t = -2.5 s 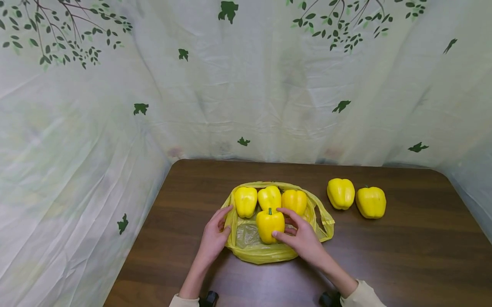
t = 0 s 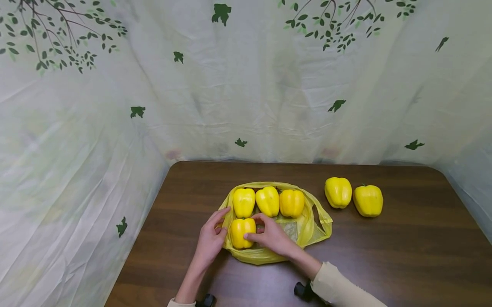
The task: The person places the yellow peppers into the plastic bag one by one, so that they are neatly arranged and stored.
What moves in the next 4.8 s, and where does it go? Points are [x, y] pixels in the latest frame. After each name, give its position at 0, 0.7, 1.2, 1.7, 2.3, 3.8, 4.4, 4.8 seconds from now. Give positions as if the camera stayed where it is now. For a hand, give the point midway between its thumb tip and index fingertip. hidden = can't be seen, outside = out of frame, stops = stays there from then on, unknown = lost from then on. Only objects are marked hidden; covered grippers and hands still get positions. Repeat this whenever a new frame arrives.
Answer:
right hand: [240, 226] [245, 222] [252, 222] [266, 219] [281, 219] [326, 217] [346, 214] [357, 209]

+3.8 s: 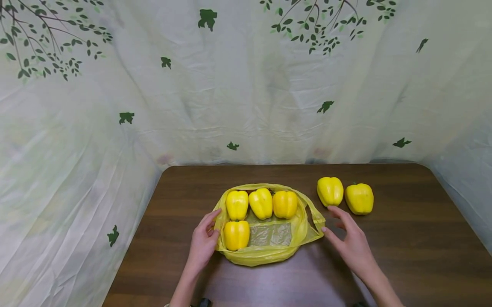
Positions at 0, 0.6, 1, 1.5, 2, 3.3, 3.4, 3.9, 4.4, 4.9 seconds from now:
right hand: [318, 217] [338, 214] [348, 208] [355, 201] [358, 193] [356, 190] [356, 190] [356, 191] [359, 194] [360, 196]

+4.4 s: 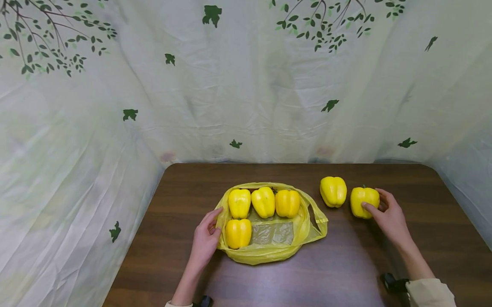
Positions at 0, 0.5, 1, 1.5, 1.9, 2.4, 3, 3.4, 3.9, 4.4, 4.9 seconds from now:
yellow bell pepper: [364, 202] [364, 204] [359, 208] [351, 211] [341, 214] [330, 216] [316, 218] [308, 219] [298, 221] [287, 224] [275, 229]
right hand: [363, 195] [364, 196] [359, 201] [352, 203] [341, 207] [329, 209] [315, 212] [307, 213] [296, 216] [285, 219] [272, 225]

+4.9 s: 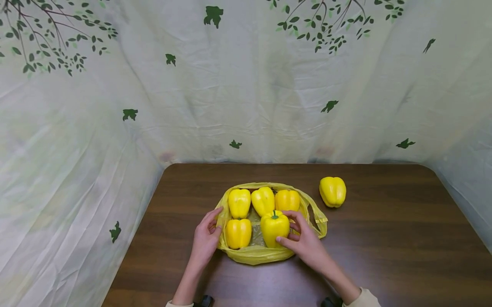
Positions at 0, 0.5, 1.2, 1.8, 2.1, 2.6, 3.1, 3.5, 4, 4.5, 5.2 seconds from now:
yellow bell pepper: [275, 229] [269, 231] [265, 232] stops
right hand: [272, 225] [265, 227] [261, 226] [260, 223] [260, 223] [260, 223] [269, 223] [277, 223] [293, 221] [310, 215] [325, 200]

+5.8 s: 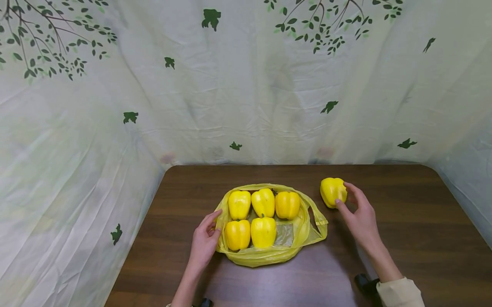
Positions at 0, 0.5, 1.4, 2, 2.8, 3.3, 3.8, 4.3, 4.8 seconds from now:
yellow bell pepper: [333, 193] [333, 193] [332, 193] [330, 194] [332, 195] [329, 195] [321, 202] [316, 209] [309, 217]
right hand: [333, 192] [334, 186] [330, 184] [328, 188] [331, 189] [329, 190] [320, 197] [314, 203] [307, 212]

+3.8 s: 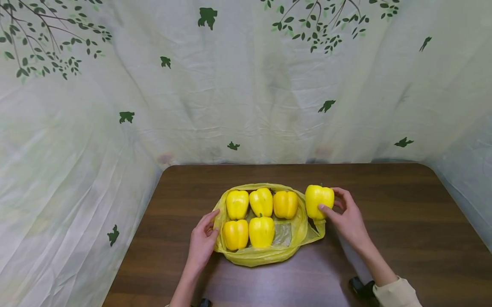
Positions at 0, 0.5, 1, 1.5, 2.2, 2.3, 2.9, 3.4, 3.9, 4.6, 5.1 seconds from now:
yellow bell pepper: [319, 201] [314, 208] [307, 216] [299, 222] [289, 229] [289, 230] stops
right hand: [318, 197] [312, 203] [305, 211] [296, 215] [286, 224] [286, 225] [282, 227] [281, 226] [278, 227] [276, 225] [276, 223]

